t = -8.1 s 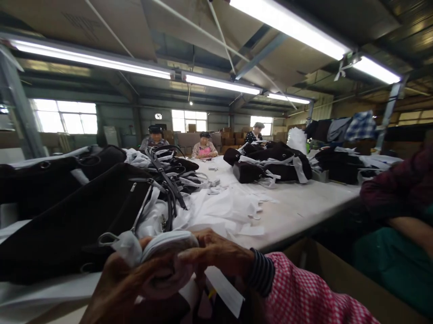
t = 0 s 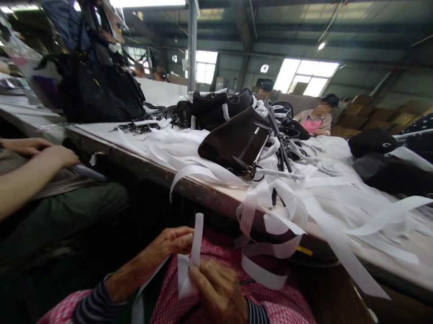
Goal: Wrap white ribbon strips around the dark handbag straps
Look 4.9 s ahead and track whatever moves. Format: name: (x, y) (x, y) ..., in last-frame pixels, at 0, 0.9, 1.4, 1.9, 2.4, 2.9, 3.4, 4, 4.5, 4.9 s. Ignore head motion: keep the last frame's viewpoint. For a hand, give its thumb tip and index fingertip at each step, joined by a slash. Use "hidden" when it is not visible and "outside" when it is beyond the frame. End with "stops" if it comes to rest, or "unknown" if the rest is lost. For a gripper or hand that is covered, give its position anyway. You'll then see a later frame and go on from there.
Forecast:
white ribbon strip: (192, 259) (238, 224) (238, 202) (238, 185) (202, 210) (196, 206) (205, 206) (203, 216) stops
dark handbag strap: hidden hidden hidden (286, 143) (220, 158) (230, 128) (225, 132) (209, 136) (213, 136) (217, 135)
right hand: (197, 285)/(188, 271) (254, 206)/(251, 207) unknown

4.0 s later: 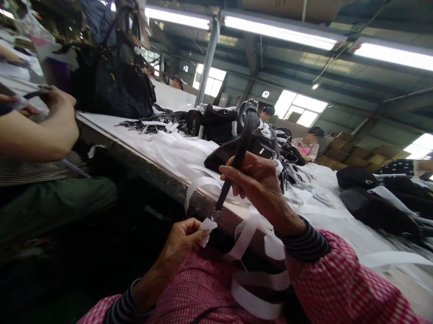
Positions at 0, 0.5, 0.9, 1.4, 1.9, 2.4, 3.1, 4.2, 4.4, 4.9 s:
white ribbon strip: (206, 230) (209, 229) (210, 229) (218, 219) (225, 214) (201, 237) (173, 250) (207, 225) (186, 252) (190, 255)
dark handbag strap: (240, 155) (244, 156) (248, 156) (257, 150) (270, 149) (238, 171) (213, 172) (253, 174) (257, 178) (254, 181)
left hand: (212, 230)/(206, 236) (214, 230)/(208, 236) (215, 233)/(208, 237) (222, 222)/(220, 228) (237, 211)/(229, 220) (222, 225)/(210, 234) (195, 236)/(191, 237) (227, 240)/(212, 238) (227, 239)/(214, 235) (232, 245)/(221, 241)
right hand: (221, 167)/(226, 172) (223, 168)/(229, 174) (229, 166)/(233, 173) (241, 161)/(243, 169) (255, 163)/(252, 171) (252, 153)/(245, 160) (219, 144)/(215, 149) (246, 172)/(242, 181) (250, 176)/(248, 184) (248, 188)/(243, 197)

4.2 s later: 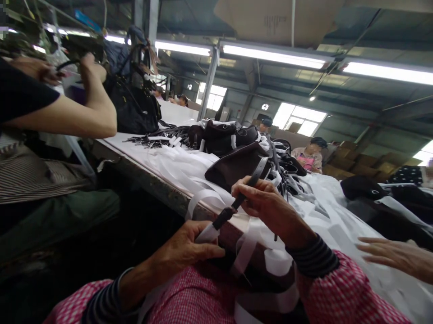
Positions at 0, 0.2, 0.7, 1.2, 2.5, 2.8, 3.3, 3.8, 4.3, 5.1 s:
white ribbon strip: (205, 237) (184, 264) (188, 267) (210, 232) (213, 232) (208, 231) (197, 263) (195, 265) (199, 262) (205, 224)
left hand: (224, 252)/(209, 250) (224, 251)/(211, 247) (229, 257)/(218, 254) (230, 244)/(219, 248) (235, 233)/(223, 237) (226, 226)/(216, 235) (232, 236)/(220, 239) (234, 229)/(223, 236) (226, 223)/(226, 237) (219, 227)/(211, 232)
right hand: (240, 185)/(237, 194) (243, 189)/(241, 197) (242, 201)/(238, 209) (227, 194)/(225, 201) (234, 196)/(231, 204) (233, 195)/(231, 202) (231, 197)/(229, 205) (228, 203)/(227, 211) (229, 205)/(228, 214) (227, 196)/(230, 208)

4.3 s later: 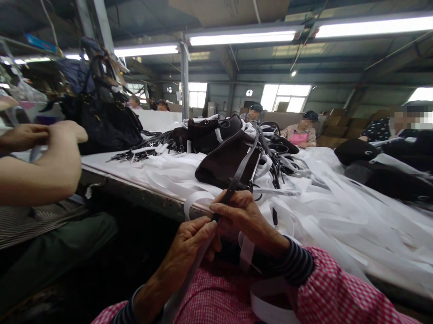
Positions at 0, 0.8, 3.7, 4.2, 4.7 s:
white ribbon strip: (193, 268) (192, 228) (133, 174) (82, 185) (100, 187)
dark handbag strap: (231, 187) (230, 180) (263, 128) hidden hidden
left hand: (215, 222)/(219, 235) (206, 228)/(201, 235) outside unknown
right hand: (210, 204)/(214, 213) (198, 197)/(208, 207) unknown

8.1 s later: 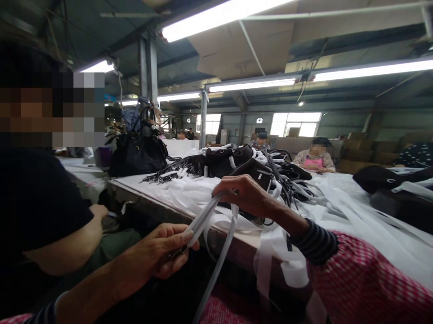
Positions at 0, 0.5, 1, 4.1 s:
white ribbon strip: (213, 209) (181, 216) (208, 240) (284, 265)
dark handbag strap: (208, 212) (181, 212) (208, 240) (284, 265)
left hand: (196, 231)/(197, 249) (179, 154)/(181, 156) (191, 240)/(191, 252) unknown
right hand: (218, 198)/(213, 198) (182, 218)/(171, 227) (222, 240)/(219, 230) (312, 274)/(296, 264)

